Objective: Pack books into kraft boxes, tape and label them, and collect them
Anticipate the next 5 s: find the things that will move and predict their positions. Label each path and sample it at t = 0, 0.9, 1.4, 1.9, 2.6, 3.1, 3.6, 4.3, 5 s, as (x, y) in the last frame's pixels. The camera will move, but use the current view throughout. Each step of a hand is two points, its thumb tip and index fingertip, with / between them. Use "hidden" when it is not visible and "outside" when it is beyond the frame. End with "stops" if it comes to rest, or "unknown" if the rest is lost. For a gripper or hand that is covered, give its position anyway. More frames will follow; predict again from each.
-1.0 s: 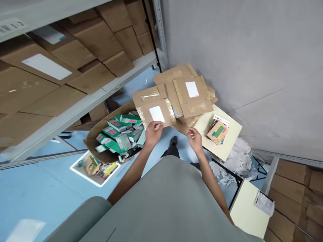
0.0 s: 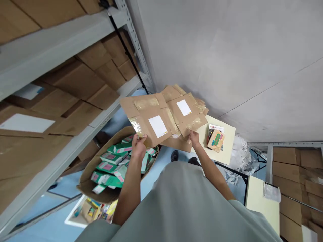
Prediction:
small kraft box with white label: (187, 114) (219, 117) (266, 174) (287, 233) outside outside outside outside outside
flattened kraft box with white label and yellowish tape: (148, 120) (174, 115) (192, 124) hidden hidden hidden hidden hidden hidden
left hand: (147, 134)/(142, 134) (167, 125)/(163, 125) (231, 143)/(229, 134) (277, 199)/(274, 193) (289, 219)/(288, 219) (286, 225)/(287, 219) (286, 234)/(287, 225) (293, 231)/(289, 228) (297, 232)/(294, 231)
right hand: (190, 126)/(192, 133) (222, 134)/(221, 136) (266, 203)/(257, 196) outside outside outside outside outside outside

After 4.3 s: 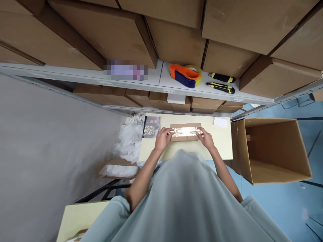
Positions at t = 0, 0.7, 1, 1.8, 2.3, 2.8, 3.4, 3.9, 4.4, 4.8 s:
orange and blue tape dispenser: (185, 75) (185, 75) (185, 75) (185, 75) (181, 74) (182, 72) (179, 130) (173, 149) (177, 154) (190, 156)
left hand: (173, 132)/(174, 131) (172, 127)/(175, 125) (170, 136)/(172, 135) (170, 135)/(172, 134) (175, 94)/(180, 93) (174, 102)/(178, 99) (174, 144)/(175, 140) (159, 147)/(163, 139) (167, 148)/(169, 150) (162, 145)/(163, 145)
right hand: (197, 133)/(196, 130) (198, 130)/(197, 126) (195, 140)/(194, 135) (196, 140)/(195, 134) (182, 85)/(182, 79) (184, 82)/(187, 73) (173, 140)/(176, 134) (173, 158)/(177, 149) (179, 161)/(183, 154) (191, 163)/(194, 160)

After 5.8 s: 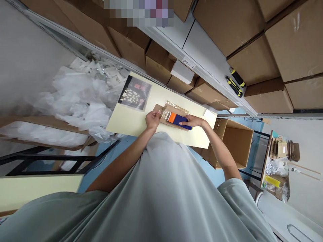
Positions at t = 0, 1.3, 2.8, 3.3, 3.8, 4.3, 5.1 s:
small kraft box with white label: (172, 114) (172, 114) (172, 114) (172, 114) (175, 119) stops
orange and blue tape dispenser: (180, 121) (209, 133) (217, 50) (214, 62) stops
left hand: (161, 112)/(160, 113) (166, 114)/(163, 114) (215, 78)/(226, 61) (173, 103)/(175, 95) unknown
right hand: (178, 125)/(182, 125) (207, 137)/(210, 138) (219, 67)/(218, 61) (214, 83)/(221, 73) (184, 123)/(192, 122) (190, 124)/(187, 124) (191, 123)/(190, 123)

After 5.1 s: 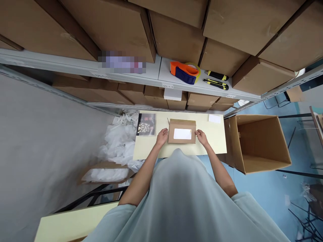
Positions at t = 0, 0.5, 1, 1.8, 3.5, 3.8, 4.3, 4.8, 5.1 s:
dark grey book in plastic wrap: (146, 124) (146, 124) (146, 124) (146, 124) (139, 129) (150, 135) (184, 128) (184, 130) (182, 134)
right hand: (195, 130)/(195, 130) (195, 133)/(195, 132) (189, 135)/(186, 127) (195, 135)/(195, 130) unknown

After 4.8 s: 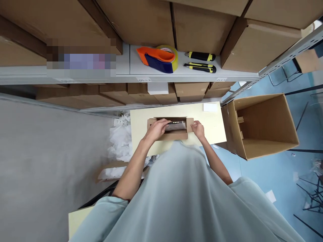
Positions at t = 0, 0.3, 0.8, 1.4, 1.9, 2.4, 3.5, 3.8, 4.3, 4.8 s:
orange and blue tape dispenser: (157, 58) (157, 58) (157, 58) (157, 58) (157, 58) (157, 58) (151, 54) (160, 91) (153, 122) (143, 145)
left hand: (167, 125)/(173, 122) (172, 129)/(177, 127) (164, 131)/(167, 125) (171, 142)/(171, 132) (158, 131)/(161, 130) (157, 130)/(160, 128) (137, 79)/(142, 69) (143, 115)/(147, 110) (142, 141)/(146, 136) (107, 153)/(121, 141)
right hand: (192, 125)/(193, 122) (193, 124)/(192, 123) (188, 126)/(188, 124) (180, 121)/(183, 113) (184, 127)/(183, 125) (185, 126)/(184, 126) (154, 65)/(155, 57) (152, 96)/(156, 92) (146, 133)/(151, 127) (152, 157)/(151, 147)

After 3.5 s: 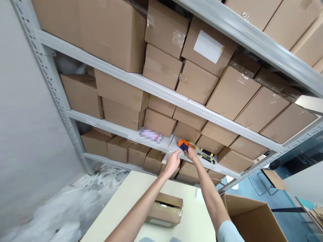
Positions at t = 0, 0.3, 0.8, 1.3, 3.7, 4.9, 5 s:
orange and blue tape dispenser: (186, 146) (185, 166) (177, 186) (167, 203) (183, 216) (169, 206) (169, 206)
left hand: (178, 156)/(182, 152) (173, 179)/(175, 176) (167, 200)/(169, 197) (164, 193)/(164, 191) unknown
right hand: (186, 151)/(187, 148) (184, 167)/(182, 166) (174, 193)/(171, 191) (165, 224)/(168, 211) (185, 231)/(185, 225) (163, 209)/(174, 211) (162, 209)/(173, 211)

